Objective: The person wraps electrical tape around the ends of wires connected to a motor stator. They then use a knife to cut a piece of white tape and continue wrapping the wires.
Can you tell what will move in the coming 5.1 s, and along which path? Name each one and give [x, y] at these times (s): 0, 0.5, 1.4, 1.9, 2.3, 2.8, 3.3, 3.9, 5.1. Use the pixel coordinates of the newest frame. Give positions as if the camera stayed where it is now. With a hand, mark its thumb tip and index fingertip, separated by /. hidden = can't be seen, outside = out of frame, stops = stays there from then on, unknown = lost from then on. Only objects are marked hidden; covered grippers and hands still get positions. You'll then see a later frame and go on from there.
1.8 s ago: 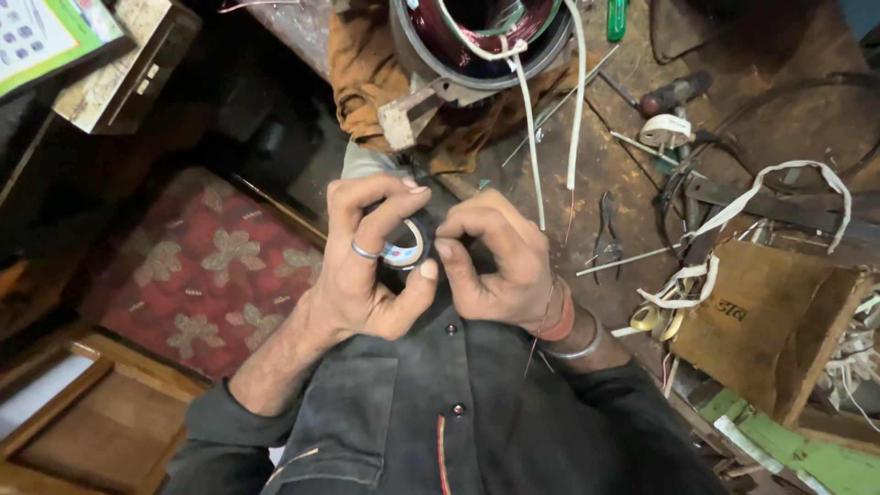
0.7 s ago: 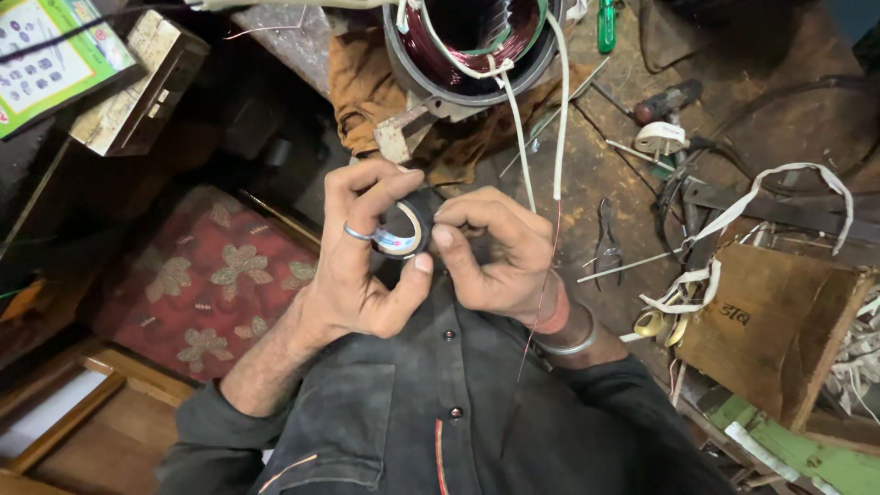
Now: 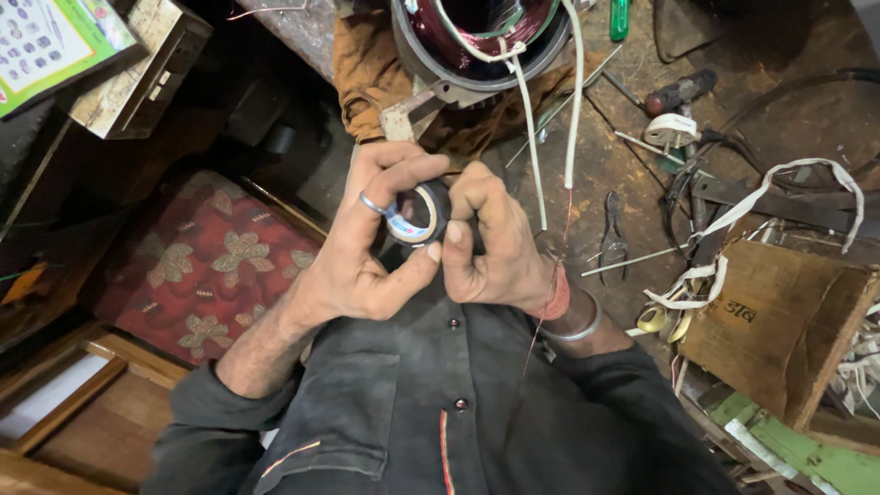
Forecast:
black electrical tape roll: [418, 213] [425, 210] [428, 223] [621, 236] [722, 66] [600, 104] [553, 172] [621, 80] outside
long cream-sleeved lead wire: [324, 6] [324, 6] [324, 6] [435, 5] [572, 68] [513, 72] [531, 101] [554, 112] outside
left hand: [434, 251]/[432, 169] [441, 245]/[432, 175] [419, 239]/[426, 175] [425, 45]/outside [577, 87]/[613, 51] [552, 74]/outside [535, 102]/[576, 84] [543, 125]/[562, 87] [581, 45]/outside
right hand: [446, 227]/[459, 211] [462, 220]/[468, 203] [440, 230]/[434, 188] [604, 260]/[629, 221] [735, 126]/[744, 90] [579, 152]/[610, 126] [541, 204]/[572, 173] [585, 151]/[675, 72] [608, 70]/[618, 68]

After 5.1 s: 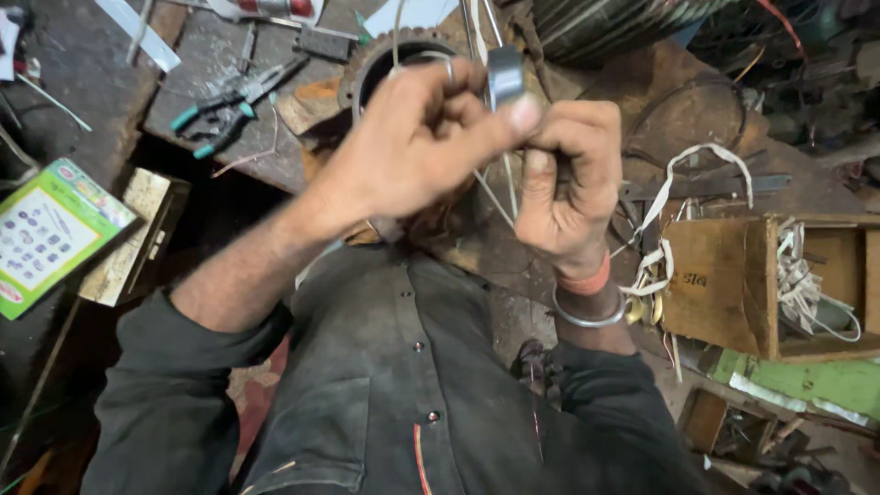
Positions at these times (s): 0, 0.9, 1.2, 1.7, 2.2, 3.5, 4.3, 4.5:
black electrical tape roll: [506, 80] [476, 158] [477, 162] [651, 178] [526, 251] [555, 195] [543, 219] [540, 218]
long cream-sleeved lead wire: [399, 34] [461, 109] [463, 89] [400, 101] [356, 129] [380, 130] stops
white-sleeved lead wire: [509, 182] [509, 182] [509, 182] [509, 182] [509, 182] [562, 205] stops
left hand: [507, 133]/[491, 100] [455, 125]/[447, 115] [451, 104]/[445, 97] [382, 128]/[383, 128] [364, 146]/[355, 131] [530, 204]/[571, 180] [557, 191]/[544, 174] [554, 191]/[546, 175]
right hand: [531, 142]/[538, 140] [479, 174]/[492, 96] [439, 151]/[463, 100] [724, 151]/[648, 139] [565, 240]/[526, 219] [520, 223]/[558, 200] [553, 231]/[560, 220] [549, 221]/[572, 218]

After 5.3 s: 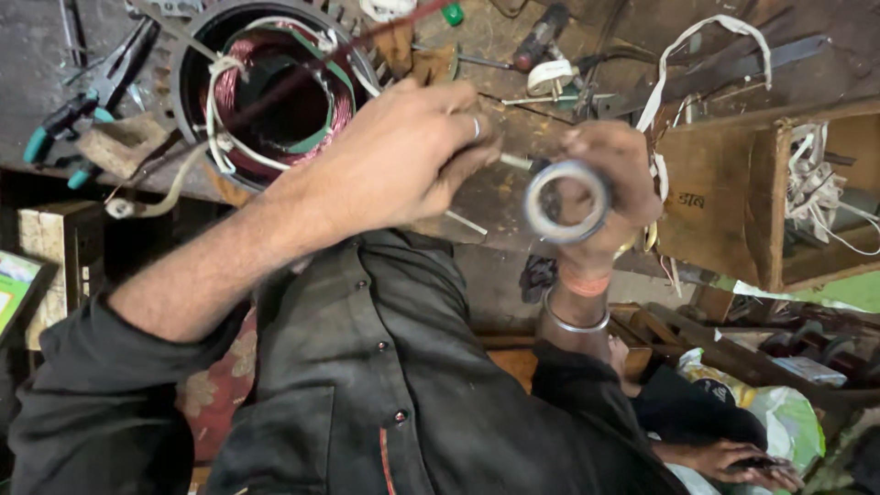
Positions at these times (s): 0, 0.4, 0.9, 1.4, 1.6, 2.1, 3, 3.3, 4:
black electrical tape roll: [567, 202] [500, 190] [527, 186] [496, 121] [494, 135] [503, 183] [513, 127] [497, 171] [488, 178]
white-sleeved lead wire: [506, 158] [500, 149] [491, 141] [509, 160] [512, 146] [373, 88] [467, 136] [519, 115] [480, 102]
left hand: [487, 160]/[482, 147] [488, 149]/[498, 123] [484, 161]/[495, 145] [479, 177]/[501, 141] [471, 169]/[498, 135] [472, 201]/[530, 130] [516, 182]/[527, 80] [532, 140]/[517, 129] [500, 110]/[480, 111]
right hand: [559, 183]/[571, 149] [508, 176]/[525, 150] [525, 164]/[542, 139] [521, 132]/[532, 84] [529, 133]/[530, 106] [527, 144]/[527, 134] [515, 147]/[532, 130] [535, 139]/[530, 132] [470, 151]/[484, 152]

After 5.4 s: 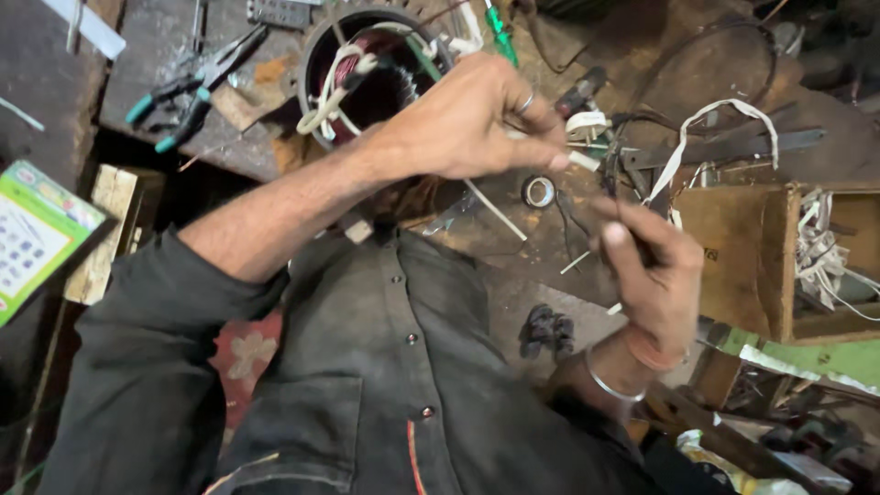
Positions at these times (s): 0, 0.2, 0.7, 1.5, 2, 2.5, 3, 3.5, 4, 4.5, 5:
white-sleeved lead wire: [543, 144] [519, 164] [532, 75] [528, 35] [540, 36] [553, 44] [554, 31] [525, 28] outside [561, 32] [534, 63]
left hand: [562, 162]/[563, 138] [537, 150]/[541, 101] [512, 80]/[532, 53] [462, 223]/[456, 183] [473, 221]/[469, 219] [483, 182]/[462, 200] [481, 204]/[479, 167] [467, 197]/[467, 166] [459, 210]/[452, 186] [481, 200]/[481, 195] [483, 204]/[455, 219]
right hand: [611, 231]/[603, 207] [625, 317]/[606, 295] [663, 314]/[626, 284] [560, 219]/[550, 222] [505, 179]/[504, 163] [526, 145]/[532, 133] [509, 96]/[507, 90] [490, 127]/[474, 116] [537, 79]/[538, 71] [559, 201]/[557, 178] [518, 190]/[501, 169]

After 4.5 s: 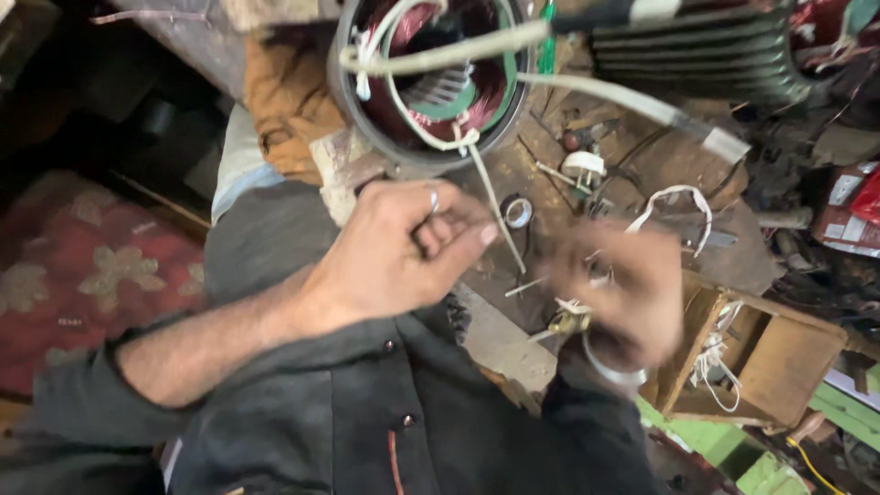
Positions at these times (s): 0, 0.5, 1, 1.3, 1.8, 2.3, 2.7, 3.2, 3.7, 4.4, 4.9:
white-sleeved lead wire: [633, 99] [599, 122] [601, 113] [596, 122] [592, 112] [580, 100] [577, 96] [584, 91] [579, 76] [554, 122] [526, 111]
left hand: [488, 240]/[487, 232] [485, 240]/[451, 247] [476, 273]/[462, 254] [500, 214]/[477, 217] [477, 240]/[464, 201] [462, 230]/[486, 203] [453, 231]/[490, 182] [443, 235]/[490, 183] [468, 202]/[479, 203] [427, 241]/[426, 238] [367, 270]/[387, 249]
right hand: [557, 263]/[565, 240] [524, 239]/[521, 215] [538, 235]/[542, 220] [544, 216]/[554, 205] [546, 143]/[555, 131] [539, 144]/[548, 135] [547, 134]/[551, 139] [539, 134]/[541, 127] [514, 149]/[508, 128] [607, 247]/[606, 225] [503, 159]/[503, 127]

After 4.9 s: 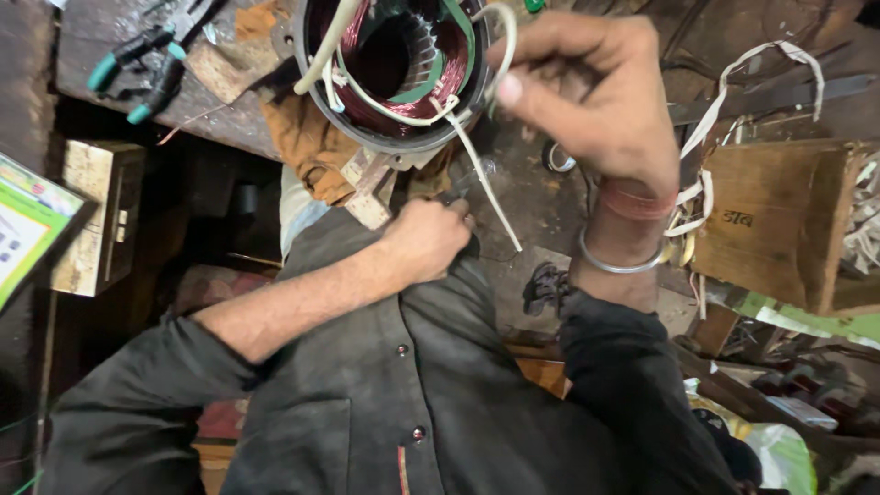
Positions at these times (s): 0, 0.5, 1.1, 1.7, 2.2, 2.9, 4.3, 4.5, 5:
long cream-sleeved lead wire: [330, 41] [330, 41] [330, 41] [330, 41] [330, 41] [344, 17] [406, 55] [414, 78] [387, 134]
white-sleeved lead wire: [510, 34] [464, 67] [449, 71] [462, 114] [492, 157] [493, 51] hidden hidden hidden
left hand: [442, 259]/[454, 233] [455, 289]/[460, 281] [446, 256]/[466, 219] [482, 100]/[469, 74] [450, 112]/[445, 86] [361, 135]/[375, 80] [481, 204]/[462, 173] [495, 198]/[486, 202] [515, 214]/[495, 179]
right hand: [506, 96]/[496, 63] [484, 124]/[487, 111] [458, 146]/[452, 159] [472, 166]/[473, 172] [528, 187]/[527, 203] [745, 316]/[754, 267] [513, 172]/[506, 164] [530, 190]/[531, 168] [512, 165]/[515, 158]

